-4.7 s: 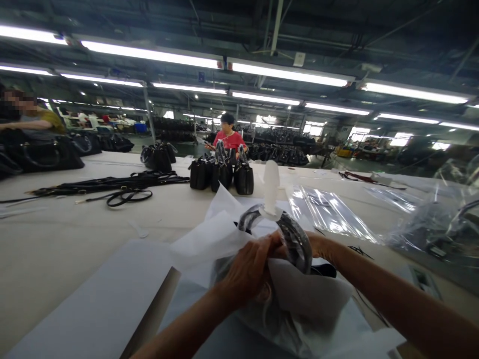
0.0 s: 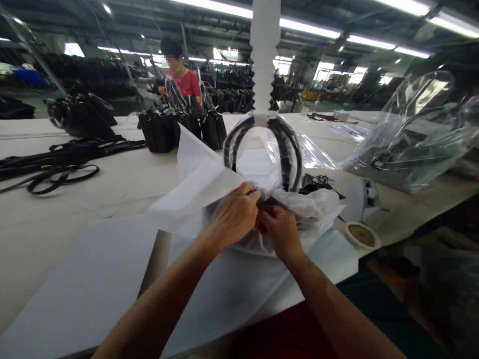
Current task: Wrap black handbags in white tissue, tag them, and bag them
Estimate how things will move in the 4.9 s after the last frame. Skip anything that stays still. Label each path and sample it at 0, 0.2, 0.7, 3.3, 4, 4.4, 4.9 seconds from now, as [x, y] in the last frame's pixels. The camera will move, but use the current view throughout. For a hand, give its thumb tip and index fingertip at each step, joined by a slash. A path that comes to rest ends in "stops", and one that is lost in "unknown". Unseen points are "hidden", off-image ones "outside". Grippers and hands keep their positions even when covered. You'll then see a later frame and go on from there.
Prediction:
black handbag with plastic-covered handles: [258, 214] [256, 213] [259, 214] [264, 187] [260, 203] stops
white tissue sheet: [243, 204] [241, 202] [244, 199] [233, 195] [229, 214] stops
black hang tag with cord loop: hidden hidden hidden [341, 155] [305, 228] [294, 237] [296, 239]
left hand: [255, 202]/[264, 199] [256, 201]/[260, 197] [255, 202]/[264, 191] [313, 204]/[335, 188] [314, 202]/[312, 207] [298, 210]/[297, 212] [294, 196]/[303, 198]
right hand: [256, 210]/[254, 212] [257, 210]/[255, 213] [266, 217]/[263, 201] [349, 142]/[349, 145] [320, 196]/[314, 198] [334, 199]/[318, 188] [304, 213]/[290, 190]

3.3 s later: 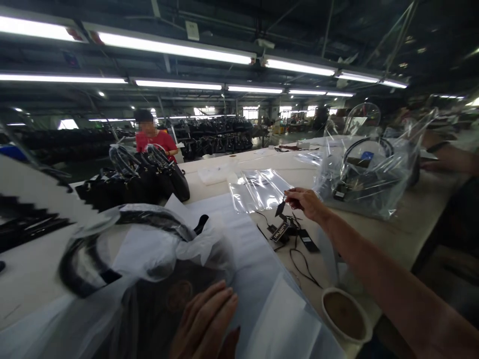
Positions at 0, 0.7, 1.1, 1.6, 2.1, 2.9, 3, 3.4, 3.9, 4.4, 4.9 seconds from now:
black handbag with plastic-covered handles: [165, 294] [154, 329] [154, 329] [154, 329] [139, 335] [139, 326] [125, 339] [126, 333] [127, 334] [110, 342] outside
white tissue sheet: [153, 289] [143, 327] [143, 327] [143, 327] [151, 323] [141, 346] outside outside stops
black hang tag with cord loop: [281, 208] outside outside outside outside outside outside outside outside outside outside
left hand: [224, 324]/[241, 300] [211, 334]/[217, 336] outside [157, 351]/[170, 353] [95, 335]/[63, 290] outside outside [101, 305]/[111, 308] [94, 300]/[92, 322] [43, 315]/[51, 323] outside
right hand: [283, 193]/[286, 195] [216, 324]/[213, 323] outside/[187, 333] outside/[153, 337] outside [109, 299]/[124, 314] [106, 301]/[115, 313] [120, 298]/[105, 305] [124, 299]/[118, 300] [116, 314]/[128, 307] [118, 345]/[127, 351]

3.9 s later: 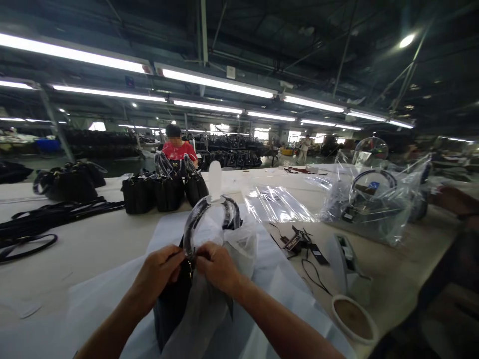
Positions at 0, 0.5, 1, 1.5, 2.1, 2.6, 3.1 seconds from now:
black hang tag with cord loop: [230, 307] [213, 307] [229, 317] [204, 349] [204, 294] [198, 282] [194, 277]
left hand: [190, 251]/[184, 267] [166, 253]/[163, 262] [185, 293]/[182, 305] [186, 313]/[186, 328] [182, 339]/[171, 353] unknown
right hand: [196, 261]/[192, 260] [198, 266]/[201, 265] [201, 284]/[204, 292] [202, 341]/[196, 320] [203, 310]/[203, 306] [197, 300]/[198, 299] [189, 306]/[185, 305]

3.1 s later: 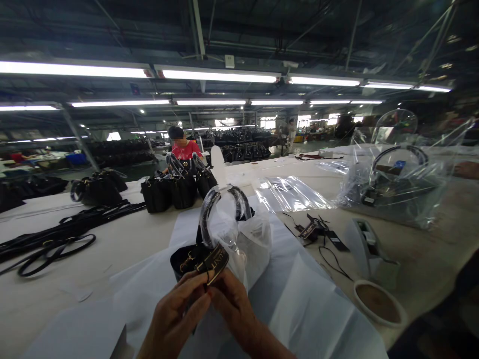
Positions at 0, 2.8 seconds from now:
black handbag with plastic-covered handles: [219, 259] [477, 225]
white tissue sheet: [243, 251] outside
left hand: [206, 295]/[211, 275] [430, 180]/[429, 176]

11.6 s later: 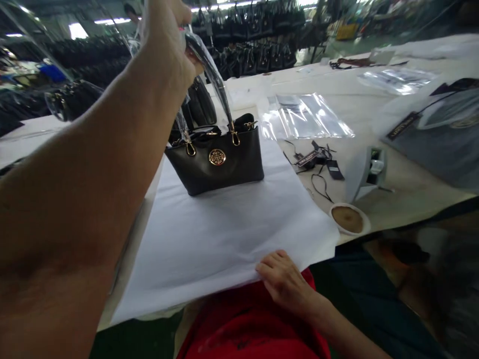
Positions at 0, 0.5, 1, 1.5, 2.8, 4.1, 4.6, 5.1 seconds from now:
black handbag with gold emblem: hidden hidden hidden [192, 142] [207, 161] hidden hidden [215, 162]
white tissue sheet: [225, 229] [217, 222] [206, 220] [199, 168] [206, 162] [227, 152] [224, 159] [233, 148]
right hand: [263, 276]/[257, 277] [263, 258]/[262, 264] [237, 191]/[239, 197] [224, 118]/[227, 124] [182, 73]/[196, 92] [255, 140]/[256, 139] [249, 134]/[250, 136] [229, 109]/[231, 110]

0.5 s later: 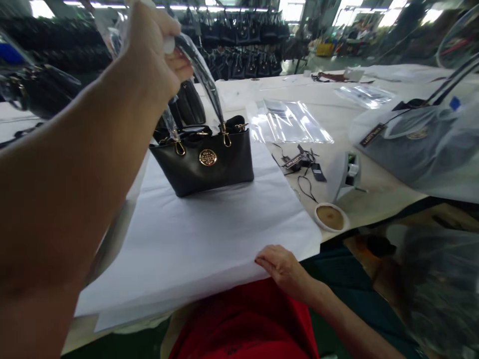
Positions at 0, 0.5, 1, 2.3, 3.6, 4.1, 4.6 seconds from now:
black handbag with gold emblem: hidden hidden [185, 142] [200, 161] hidden hidden [207, 163]
white tissue sheet: [210, 224] [200, 222] [192, 168] [199, 162] [218, 153] [215, 161] [226, 149]
right hand: [256, 259]/[255, 266] [232, 192]/[233, 198] [219, 119]/[222, 125] [178, 71]/[191, 91] [246, 143]/[247, 142] [241, 137]/[241, 138] [222, 111]/[224, 112]

